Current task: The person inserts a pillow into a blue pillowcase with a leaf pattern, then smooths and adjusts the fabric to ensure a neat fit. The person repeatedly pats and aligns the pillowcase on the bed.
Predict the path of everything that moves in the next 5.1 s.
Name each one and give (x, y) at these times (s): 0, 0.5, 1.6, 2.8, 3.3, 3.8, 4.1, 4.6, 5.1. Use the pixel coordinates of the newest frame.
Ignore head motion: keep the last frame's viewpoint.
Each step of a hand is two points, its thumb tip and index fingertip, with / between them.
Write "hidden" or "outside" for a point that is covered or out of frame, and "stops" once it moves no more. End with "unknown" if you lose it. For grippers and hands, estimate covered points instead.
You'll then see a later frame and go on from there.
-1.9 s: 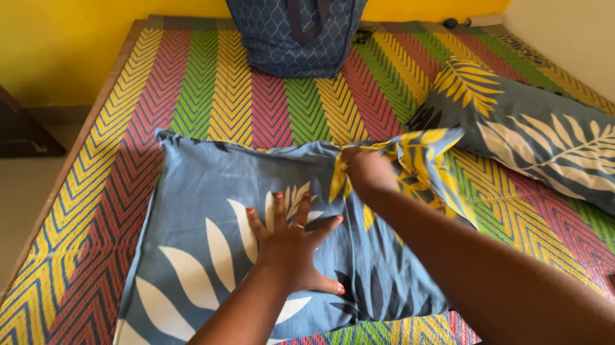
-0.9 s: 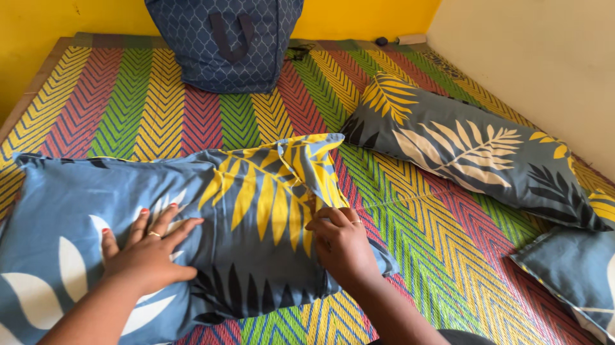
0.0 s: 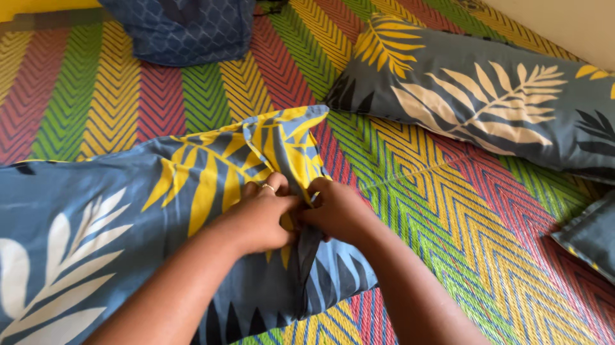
blue leaf-print pillow with loose flap: (163, 244) (168, 242) (172, 232) (176, 233) (178, 237) (179, 232) (177, 230) (169, 230) (179, 227)
left hand: (293, 240)/(303, 209) (292, 226)/(292, 214) (279, 122)/(285, 123) (242, 115)/(253, 119) (234, 123)/(235, 110) (247, 122)/(262, 129) (232, 122)/(238, 116) (271, 134)/(271, 117) (308, 158)/(294, 121)
right hand: (296, 218)/(308, 204) (293, 213)/(293, 196) (247, 232)/(259, 186) (269, 236)/(269, 221) (227, 269)/(231, 235) (256, 295)/(280, 271) (246, 303)/(252, 301) (267, 209)/(281, 194) (240, 241)/(301, 178)

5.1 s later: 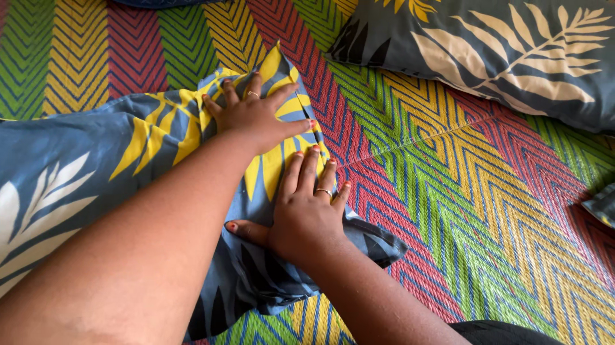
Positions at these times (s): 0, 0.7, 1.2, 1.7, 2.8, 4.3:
blue leaf-print pillow with loose flap: (154, 216) (114, 227) (115, 240) (118, 232) (187, 225) (186, 231)
left hand: (310, 128)/(293, 82) (212, 158)/(197, 116) (81, 221)/outside (104, 219)/(47, 180) (187, 192)/(164, 145) (191, 201)/(160, 151)
right hand: (230, 231)/(303, 153) (229, 234)/(213, 175) (209, 333)/(199, 221) (243, 266)/(239, 255) (211, 211)/(217, 161) (198, 240)/(212, 177)

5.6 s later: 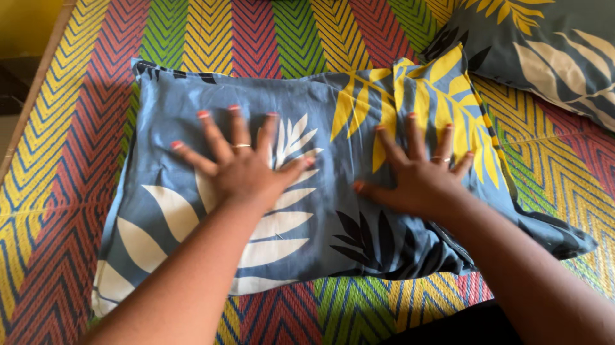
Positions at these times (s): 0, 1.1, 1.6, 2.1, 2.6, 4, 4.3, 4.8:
blue leaf-print pillow with loose flap: (317, 177) (312, 178) (315, 180) (314, 175) (313, 178) (314, 180) (311, 176) (303, 178)
left hand: (311, 159)/(272, 108) (317, 170)/(298, 117) (316, 168)/(294, 118) (315, 166)/(293, 118) (314, 169)/(293, 118) (312, 166)/(293, 116) (310, 163)/(290, 111) (323, 200)/(295, 147)
right hand: (352, 192)/(375, 127) (321, 162)/(330, 118) (319, 160)/(333, 115) (350, 128)/(371, 92) (315, 130)/(332, 85) (368, 114)/(389, 87) (353, 140)/(377, 96) (335, 240)/(363, 146)

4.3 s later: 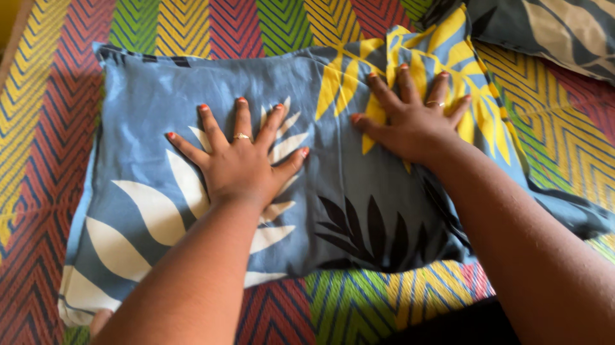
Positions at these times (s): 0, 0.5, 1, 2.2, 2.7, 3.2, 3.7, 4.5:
blue leaf-print pillow with loose flap: (307, 168) (299, 169) (304, 172) (307, 170) (304, 166) (335, 135) hidden hidden
left hand: (306, 154)/(281, 99) (321, 193)/(289, 137) (342, 185)/(326, 136) (243, 145)/(177, 110) (184, 140)/(115, 174) (171, 100)/(93, 116) unknown
right hand: (351, 127)/(375, 78) (337, 234)/(361, 132) (342, 231)/(354, 134) (357, 174)/(371, 122) (432, 134)/(486, 133) (520, 88)/(606, 54) unknown

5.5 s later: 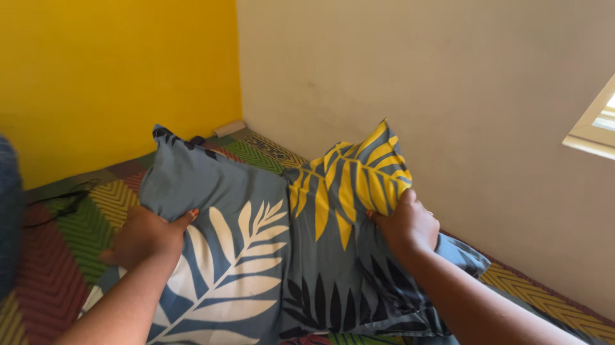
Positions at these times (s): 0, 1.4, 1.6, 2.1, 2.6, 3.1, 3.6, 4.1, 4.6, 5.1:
blue leaf-print pillow with loose flap: (283, 249) (281, 317) stops
blue leaf-print pillow with central white frond: (447, 331) (447, 331) (447, 331) (447, 331) (447, 331) (447, 331) (447, 331) (447, 331) (447, 331) outside
left hand: (195, 215)/(147, 219) (296, 215)/(245, 130) (341, 205)/(270, 87) outside/(473, 18) outside/(527, 195) outside/(488, 289) outside outside outside outside
right hand: (368, 212)/(405, 202) (427, 275)/(433, 184) (549, 296)/(540, 155) unknown

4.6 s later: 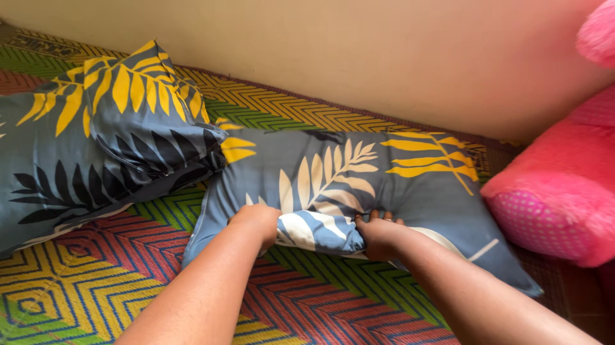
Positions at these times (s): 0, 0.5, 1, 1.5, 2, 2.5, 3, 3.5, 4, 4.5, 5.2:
blue leaf-print pillow with central white frond: (346, 196) (338, 232) (275, 309) hidden hidden hidden hidden hidden outside outside outside
left hand: (264, 236)/(279, 225) (247, 249)/(248, 252) (95, 254)/(135, 228) unknown
right hand: (367, 248)/(356, 215) (375, 260)/(364, 258) (359, 234)/(351, 223) unknown

